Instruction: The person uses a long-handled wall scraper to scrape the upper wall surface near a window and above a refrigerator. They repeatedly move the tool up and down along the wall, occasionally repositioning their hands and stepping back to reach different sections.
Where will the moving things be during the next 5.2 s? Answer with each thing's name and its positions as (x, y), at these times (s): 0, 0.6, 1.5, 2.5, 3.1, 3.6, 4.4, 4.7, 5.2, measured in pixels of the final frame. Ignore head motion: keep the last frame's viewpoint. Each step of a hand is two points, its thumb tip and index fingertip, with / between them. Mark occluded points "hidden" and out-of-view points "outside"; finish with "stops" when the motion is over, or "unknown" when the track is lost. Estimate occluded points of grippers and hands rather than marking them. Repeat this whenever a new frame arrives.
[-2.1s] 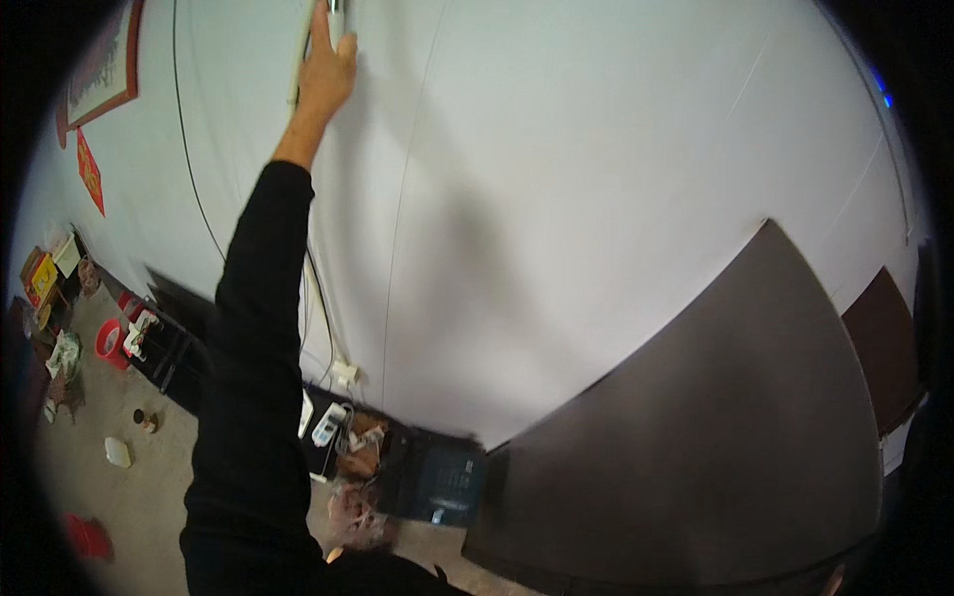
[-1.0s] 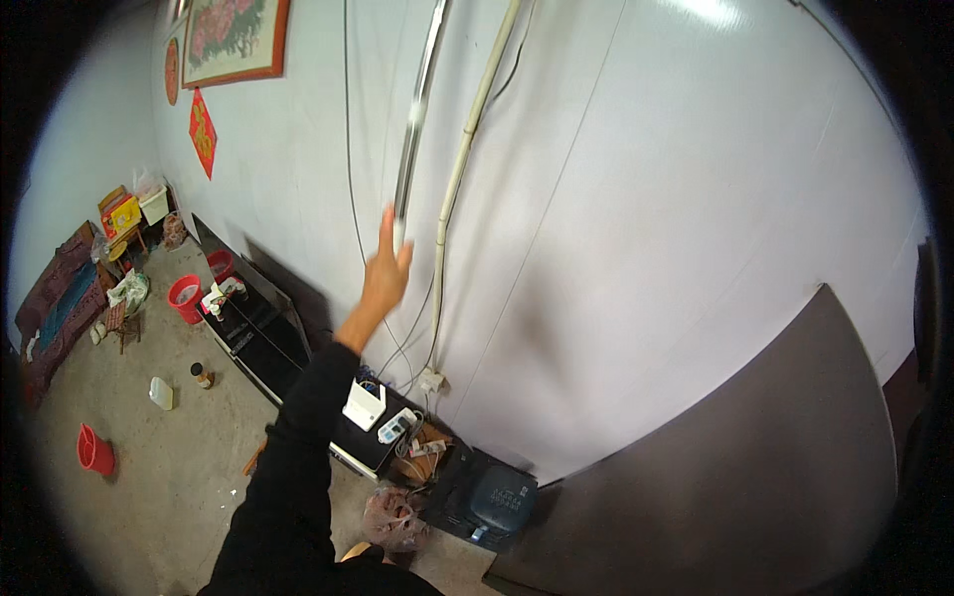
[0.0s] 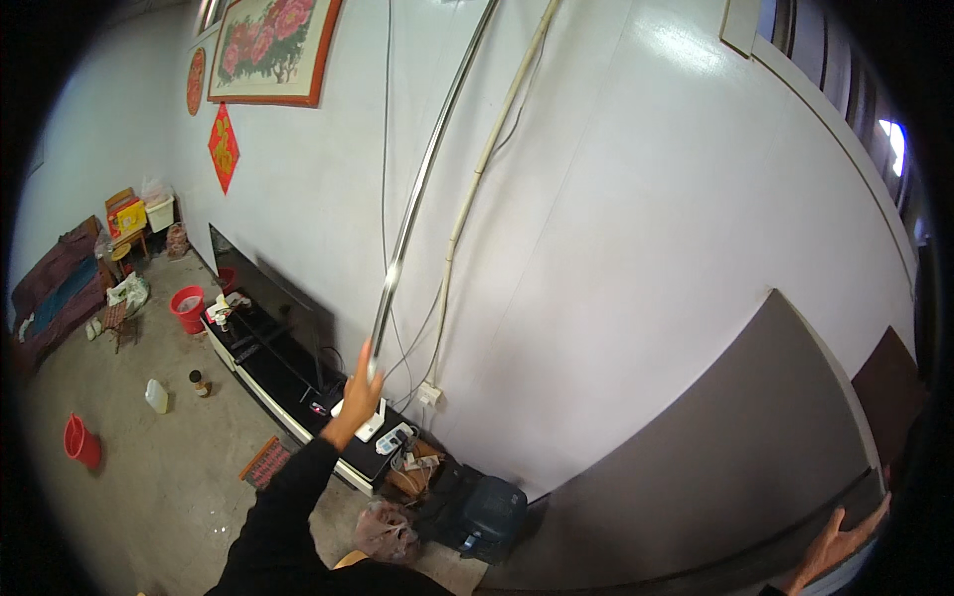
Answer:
long-handled flat mop/scraper with steel pole and white head: (417, 194) (413, 256) (347, 411) (372, 318) (371, 372) (351, 422) (329, 429) (339, 418) (351, 420)
left hand: (377, 377)/(362, 343) (354, 412)/(359, 407) (319, 523)/(316, 531) (335, 447)/(329, 448) (332, 482)/(321, 483) (308, 522)/(299, 523) (297, 530)/(289, 535) (301, 525)/(292, 529) (323, 532)/(316, 538)

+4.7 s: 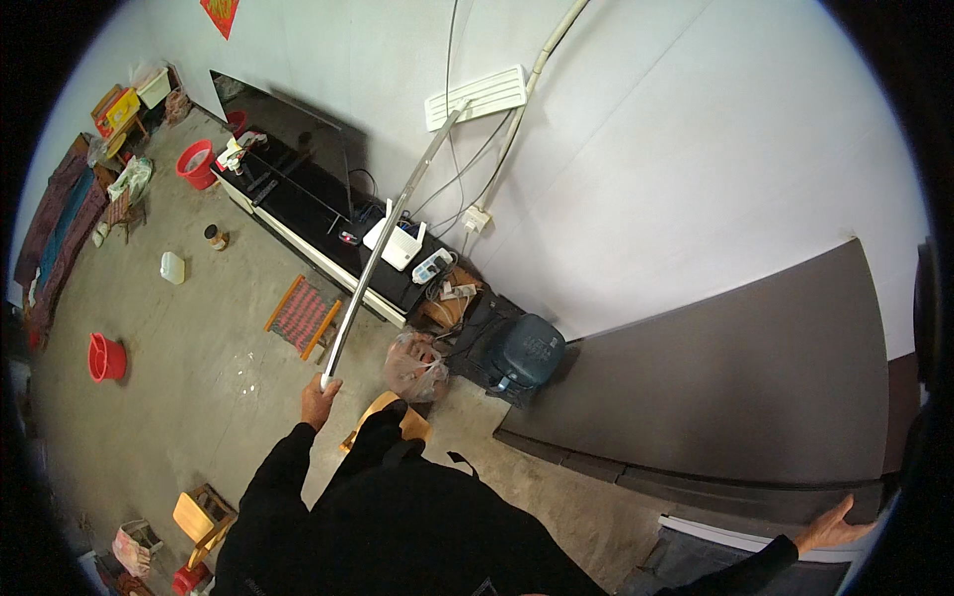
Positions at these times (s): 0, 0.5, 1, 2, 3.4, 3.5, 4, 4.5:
long-handled flat mop/scraper with steel pole and white head: (379, 250) (392, 252) (397, 245) (375, 285) (404, 110) (446, 103) (532, 92) (701, 176)
left hand: (338, 382)/(328, 388) (362, 387)/(354, 394) (366, 383)/(356, 388) (330, 387)/(314, 386) (356, 345)/(353, 337) (374, 342)/(369, 335) (425, 335)/(413, 333) (500, 373)/(499, 367)

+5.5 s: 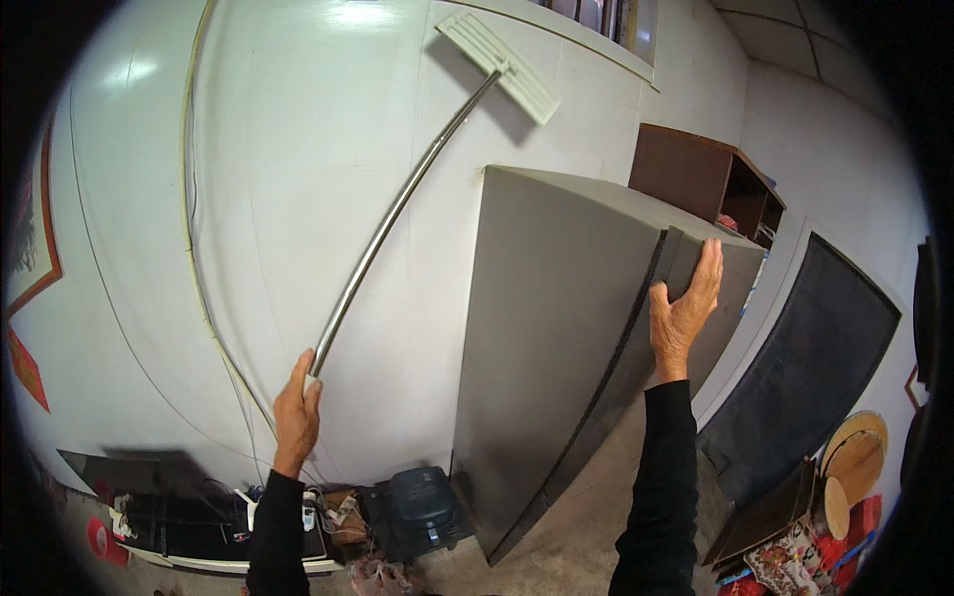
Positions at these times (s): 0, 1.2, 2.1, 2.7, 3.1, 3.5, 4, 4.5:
long-handled flat mop/scraper with steel pole and white head: (382, 232) (434, 217) (317, 212) (344, 154) (452, 116) (434, 173) (438, 187) (378, 222)
left hand: (315, 382)/(305, 352) (371, 302)/(375, 269) (254, 336)/(248, 303) (293, 227)/(294, 195) (417, 160)/(421, 134) (388, 231)/(387, 205) (392, 246)/(391, 221) (305, 318)/(302, 293)

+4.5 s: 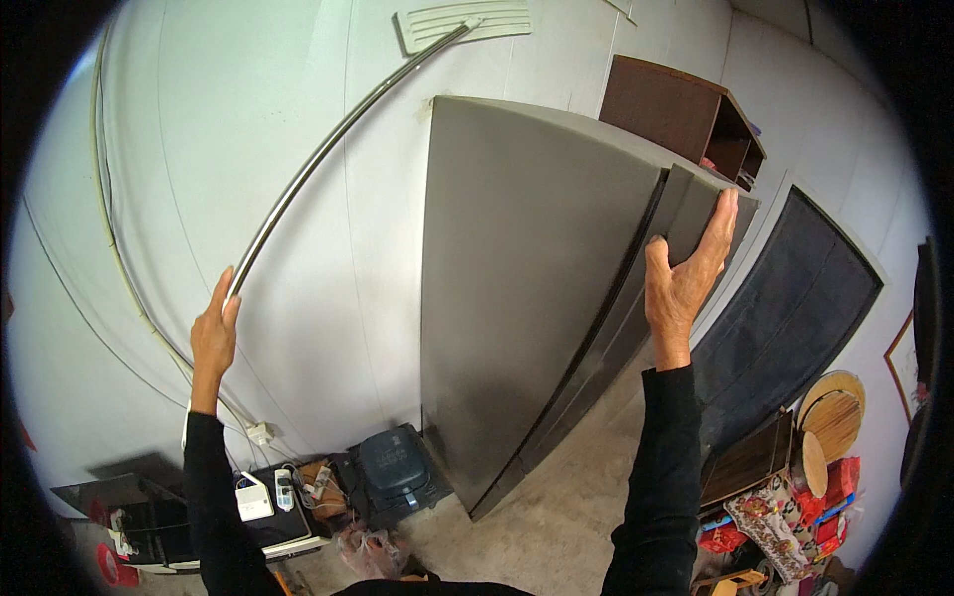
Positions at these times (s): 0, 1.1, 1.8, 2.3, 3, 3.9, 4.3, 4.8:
long-handled flat mop/scraper with steel pole and white head: (306, 173) (374, 128) (423, 120) (334, 152) (331, 158) (323, 150) (336, 139) (338, 156)
left hand: (233, 299)/(228, 269) (327, 188)/(319, 169) (384, 158)/(372, 143) (273, 208)/(266, 190) (267, 213)/(263, 172) (252, 204)/(254, 174) (277, 178)/(271, 172) (290, 192)/(281, 190)

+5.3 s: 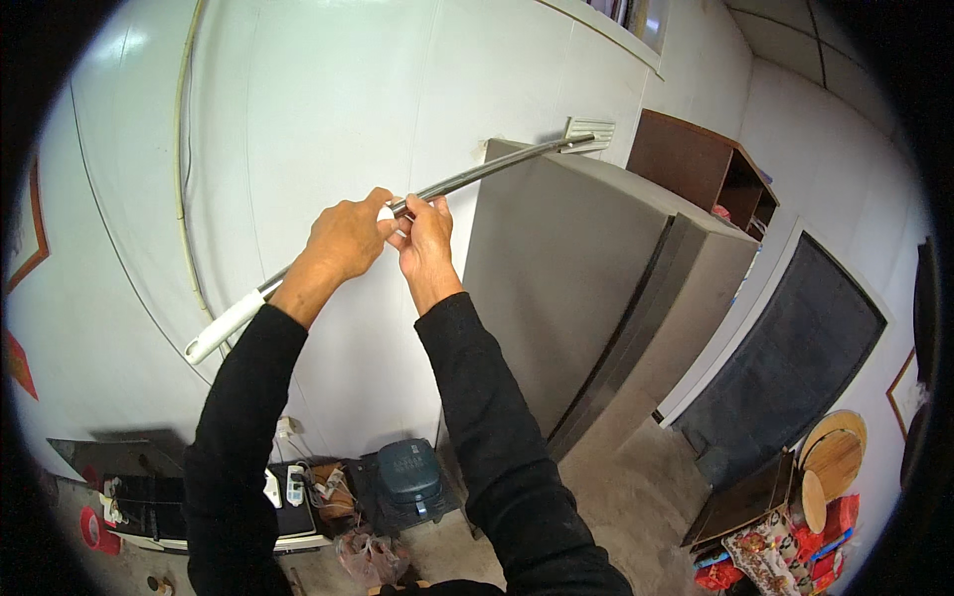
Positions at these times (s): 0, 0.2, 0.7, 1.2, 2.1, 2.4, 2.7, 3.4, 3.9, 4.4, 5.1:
long-handled flat mop/scraper with steel pole and white head: (447, 185) (438, 176) (393, 202) (474, 213) (490, 219) (499, 220) (502, 218) (508, 207) (496, 193) (502, 193) (475, 233)
left hand: (387, 223)/(379, 199) (293, 269)/(319, 214) (248, 344)/(257, 297) (342, 406)/(358, 369) (400, 453)/(414, 432) (408, 481)/(425, 453) (419, 456)/(432, 431) (422, 426)/(438, 406) (415, 410)/(429, 394) (417, 403)/(432, 387) (410, 466)/(423, 447)
right hand: (410, 190)/(415, 193) (404, 182)/(416, 180) (365, 212)/(375, 209) (456, 216)/(482, 207) (471, 231)/(495, 212) (477, 233)/(503, 216) (483, 230)/(501, 215) (493, 217)/(502, 210) (479, 204)/(486, 198) (482, 203)/(491, 197) (453, 254)/(472, 230)

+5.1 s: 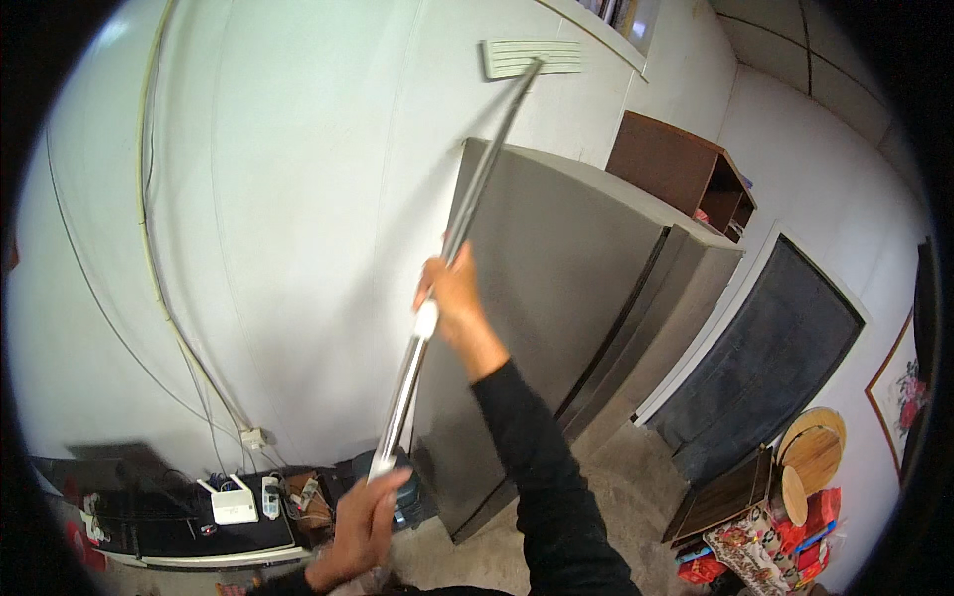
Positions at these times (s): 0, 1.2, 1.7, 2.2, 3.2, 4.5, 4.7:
long-handled flat mop/scraper with steel pole and white head: (455, 241) (447, 225) (492, 210) (419, 277) (474, 195) (518, 181) (484, 223)
left hand: (392, 496)/(404, 476) (373, 464)/(368, 415) (414, 411)/(414, 366) (339, 500)/(335, 458) (323, 382)/(337, 335) (428, 400)/(428, 350) (412, 474)/(403, 421)
right hand: (429, 262)/(449, 236) (423, 237)/(462, 212) (472, 219)/(511, 204) (392, 301)/(437, 263) (445, 199)/(466, 201) (491, 197)/(527, 182) (455, 236)/(498, 207)

